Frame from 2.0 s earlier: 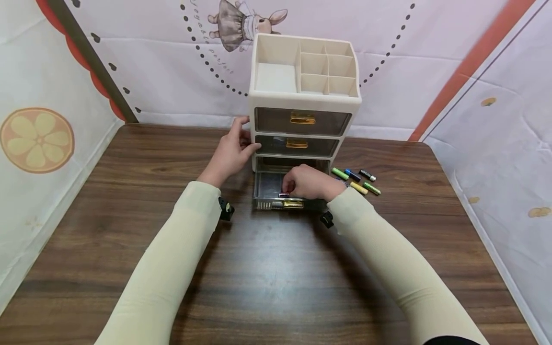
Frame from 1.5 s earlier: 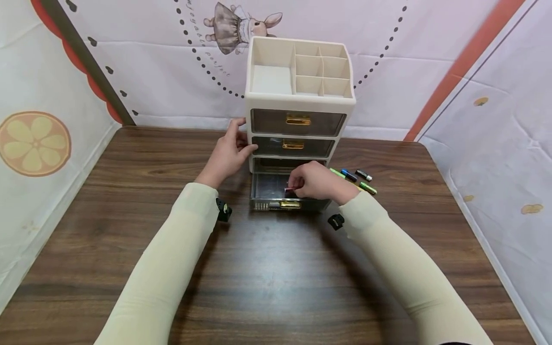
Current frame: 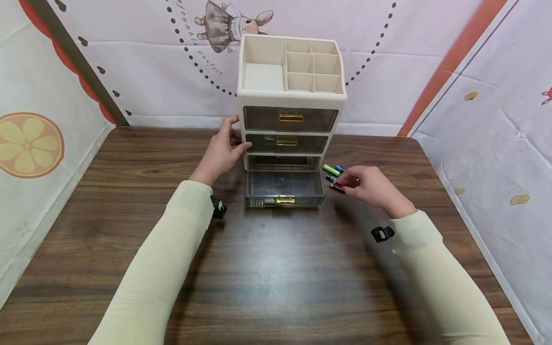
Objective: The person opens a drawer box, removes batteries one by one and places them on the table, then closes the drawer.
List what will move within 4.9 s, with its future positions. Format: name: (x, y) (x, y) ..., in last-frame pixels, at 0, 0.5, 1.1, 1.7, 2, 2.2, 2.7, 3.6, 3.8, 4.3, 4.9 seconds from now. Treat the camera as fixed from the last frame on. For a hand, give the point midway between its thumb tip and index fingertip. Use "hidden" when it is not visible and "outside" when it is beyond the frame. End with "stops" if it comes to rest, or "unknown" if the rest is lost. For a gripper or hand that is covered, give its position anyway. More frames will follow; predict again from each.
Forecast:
red battery: (343, 184) (354, 190) (355, 193) (356, 194) (356, 194) (355, 194) (352, 197) (335, 195) (333, 193) (333, 192) hidden
right hand: (338, 188) (349, 191) (355, 195) (354, 195) (353, 195) (353, 194) (346, 191) (330, 196) (329, 193) (329, 191) (326, 184)

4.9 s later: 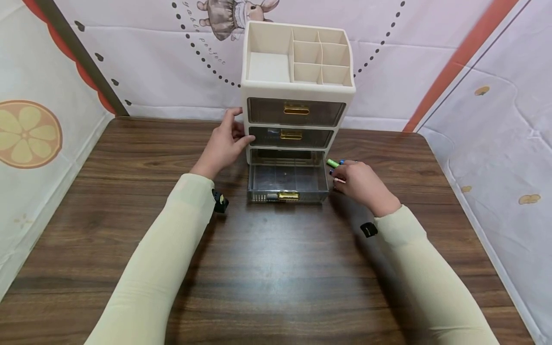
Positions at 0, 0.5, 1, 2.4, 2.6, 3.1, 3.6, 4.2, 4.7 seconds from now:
white and black battery: (275, 196) (275, 196) (275, 196) (280, 190) (284, 188) (301, 177) (321, 176) (346, 179) (359, 184)
right hand: (331, 180) (314, 168) (286, 174) (276, 189) (279, 187) (296, 178) (317, 176) (342, 180) (356, 186)

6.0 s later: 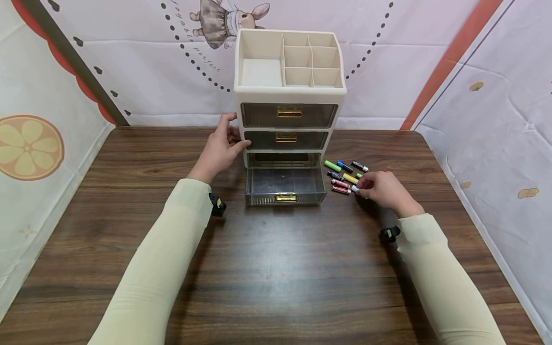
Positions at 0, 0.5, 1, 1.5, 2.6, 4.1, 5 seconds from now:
clear drawer with gold handle: (285, 187) (285, 187) (285, 187) (285, 187) (285, 187) (284, 176) hidden
red battery: (341, 191) (341, 191) (338, 193) (338, 203) (340, 190) hidden hidden
right hand: (356, 191) (347, 186) (324, 192) (333, 205) (336, 190) (313, 175) unknown

